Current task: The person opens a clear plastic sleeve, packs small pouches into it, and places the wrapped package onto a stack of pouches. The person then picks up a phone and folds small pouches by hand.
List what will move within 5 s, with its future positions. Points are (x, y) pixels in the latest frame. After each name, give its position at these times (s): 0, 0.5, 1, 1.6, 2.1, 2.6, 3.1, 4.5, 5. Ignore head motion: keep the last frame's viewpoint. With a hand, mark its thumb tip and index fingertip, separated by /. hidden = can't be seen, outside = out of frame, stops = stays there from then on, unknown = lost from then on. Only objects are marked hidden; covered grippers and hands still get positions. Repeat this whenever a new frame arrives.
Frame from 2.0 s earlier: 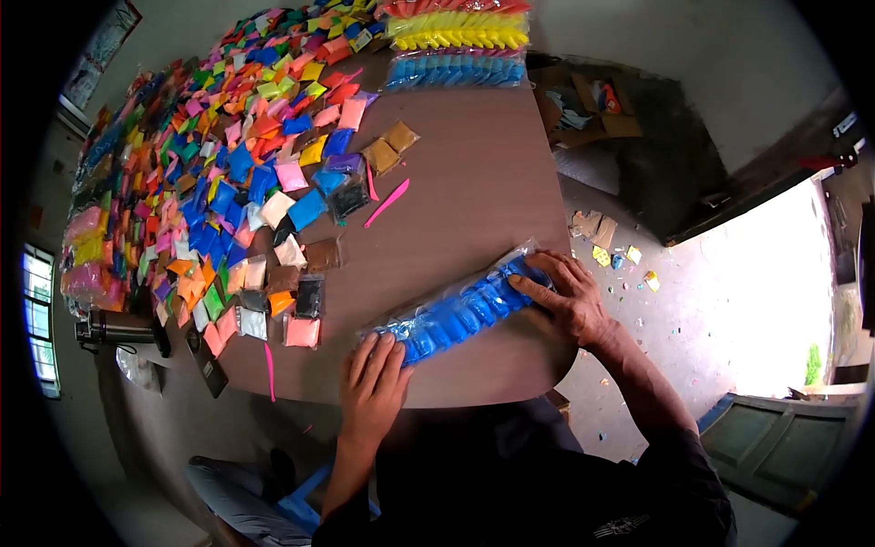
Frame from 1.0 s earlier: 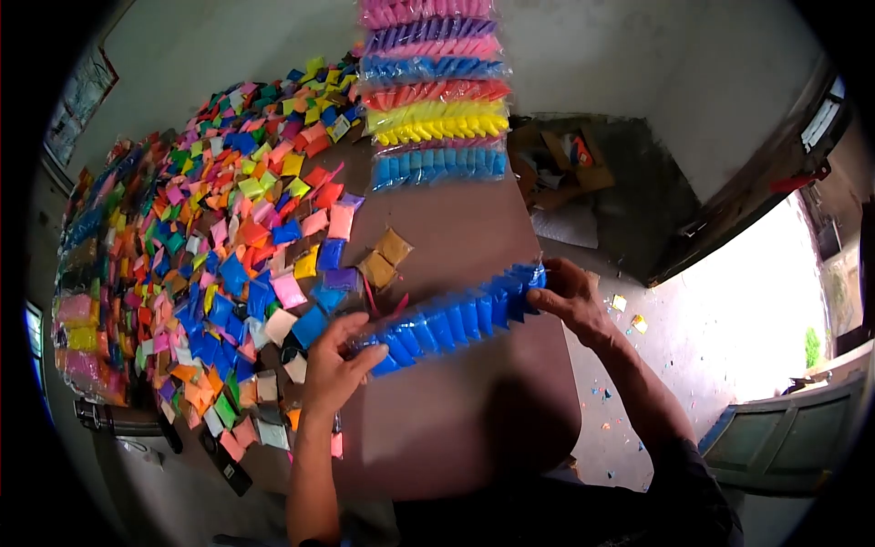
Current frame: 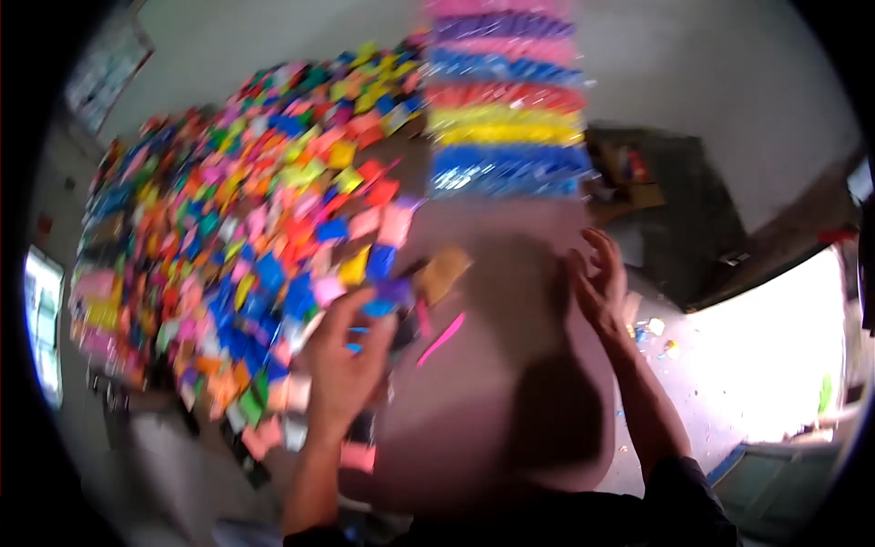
small blue pouch: (239, 339) (239, 339) (239, 339) (239, 339) (239, 339) (239, 339) (241, 367) (421, 463) (429, 456)
left hand: (384, 321)/(371, 292) (479, 485)/(471, 478) (472, 486)/(466, 479) (473, 489)/(466, 481) (472, 489)/(463, 481) (272, 400)/(262, 394) (236, 379)/(233, 372) (422, 482)/(417, 471) (414, 479)/(414, 484)
right hand: (573, 256)/(585, 232) (507, 402)/(503, 388) (506, 397)/(503, 387) (507, 393)/(506, 383) (496, 398)/(492, 388) (388, 423)/(381, 417) (385, 426)/(377, 421) (426, 459)/(419, 456) (442, 444)/(439, 438)

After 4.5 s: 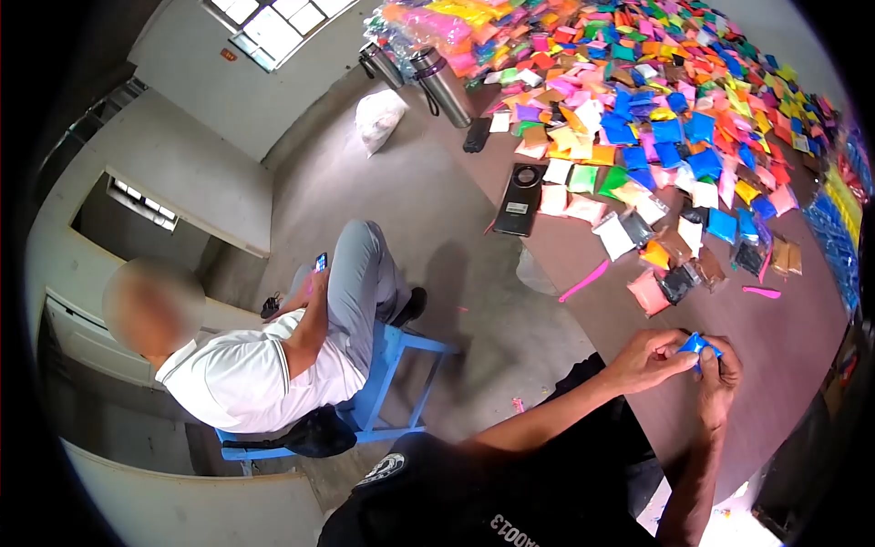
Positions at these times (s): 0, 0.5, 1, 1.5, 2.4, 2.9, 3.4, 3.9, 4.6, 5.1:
small blue pouch: (699, 349) (698, 353) (686, 358) (680, 338) (683, 344) (661, 241) (650, 210) stops
black smartphone: (520, 198) (520, 198) (520, 198) (520, 198) (520, 198) (520, 198) (522, 199) (512, 216) (708, 329) (715, 329)
left hand: (691, 361)/(689, 352) (689, 353)/(672, 359) (685, 333)/(675, 350) (682, 332)/(677, 345) (686, 330)/(683, 342) (653, 227)/(652, 237) (539, 230)/(499, 206) (495, 244)/(504, 247) (671, 338)/(715, 350) (681, 337)/(720, 346)
right hand: (706, 349)/(700, 343) (710, 354)/(703, 351) (699, 355)/(691, 357) (699, 349)/(692, 341) (700, 347)/(696, 338) (697, 348)/(699, 330) (692, 346)/(695, 334) (693, 345)/(694, 335) (738, 344)/(717, 329) (742, 349)/(726, 345)

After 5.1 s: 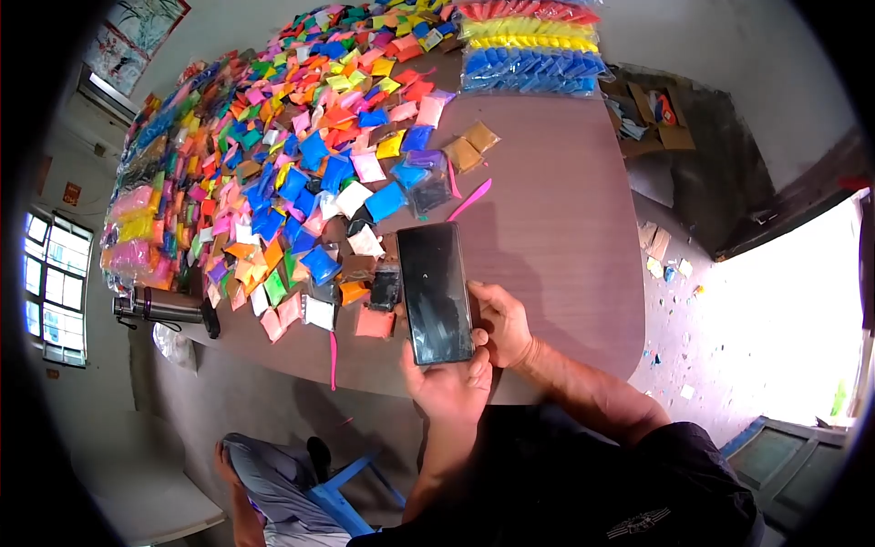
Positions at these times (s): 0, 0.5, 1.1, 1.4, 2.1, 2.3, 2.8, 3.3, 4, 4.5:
black smartphone: (436, 293) (439, 290) (442, 290) (442, 290) (440, 292) (435, 295) (272, 357) (252, 347) stops
left hand: (400, 342)/(444, 306) (407, 336)/(449, 301) (405, 339)/(442, 300) (406, 338)/(442, 300) (406, 338)/(440, 304) (396, 342)/(433, 307) (269, 393)/(284, 371) (267, 356)/(248, 364) (304, 269)/(288, 270) (304, 242)/(287, 245)
right hand: (474, 279)/(449, 299) (476, 274)/(443, 291) (479, 275)/(450, 288) (480, 275)/(451, 289) (478, 278)/(452, 296) (474, 279)/(443, 294) (452, 282)/(418, 294) (452, 285)/(421, 293) (445, 292)/(417, 298) (438, 295)/(414, 302)

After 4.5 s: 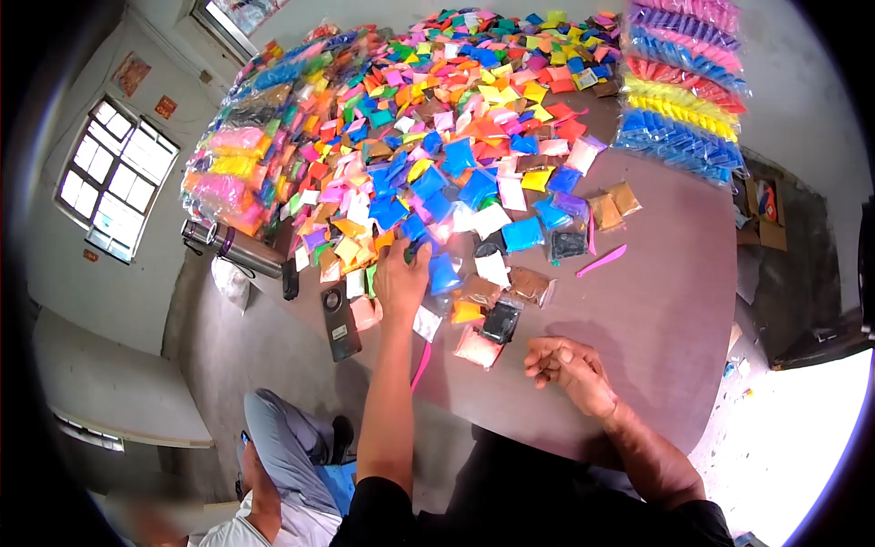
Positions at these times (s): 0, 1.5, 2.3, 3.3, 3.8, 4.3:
small blue pouch: (442, 273) (574, 365) (567, 358) (563, 376) (569, 358) (583, 349)
left hand: (429, 247)/(407, 242) (558, 365)/(556, 349) (561, 366)/(560, 362) (555, 361)/(556, 365) (571, 368)/(566, 372) (582, 370)/(575, 373)
right hand: (563, 349)/(531, 344) (584, 367)/(585, 360) (584, 371)/(580, 354) (578, 381)/(581, 365) (585, 368)/(583, 357) (596, 352)/(590, 340)

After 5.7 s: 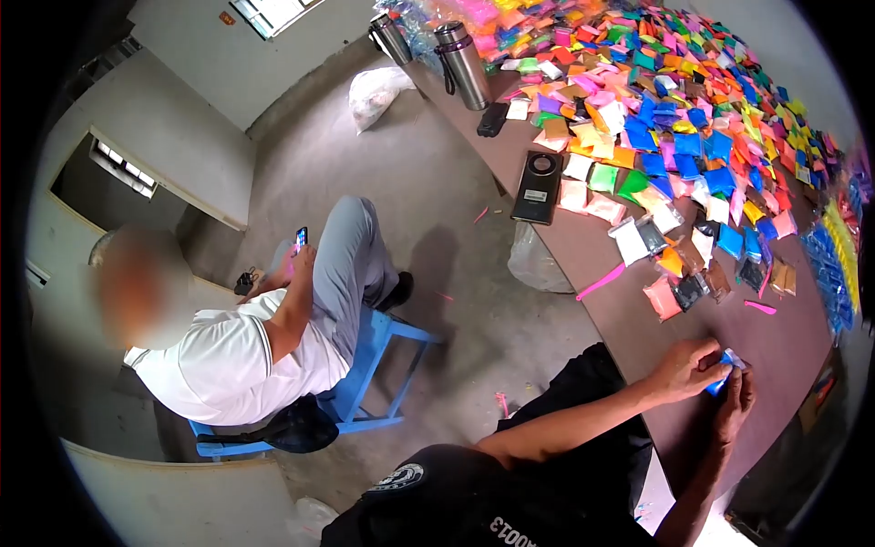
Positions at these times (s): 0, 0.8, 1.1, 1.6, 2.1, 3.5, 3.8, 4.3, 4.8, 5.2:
left hand: (725, 365)/(712, 364) (719, 360)/(711, 358) (726, 366)/(715, 360) (717, 363)/(717, 343) (725, 371)/(727, 358) (719, 365)/(715, 357) (716, 367)/(714, 355) (716, 361)/(713, 355) (717, 369)/(716, 360) (721, 372)/(717, 364)

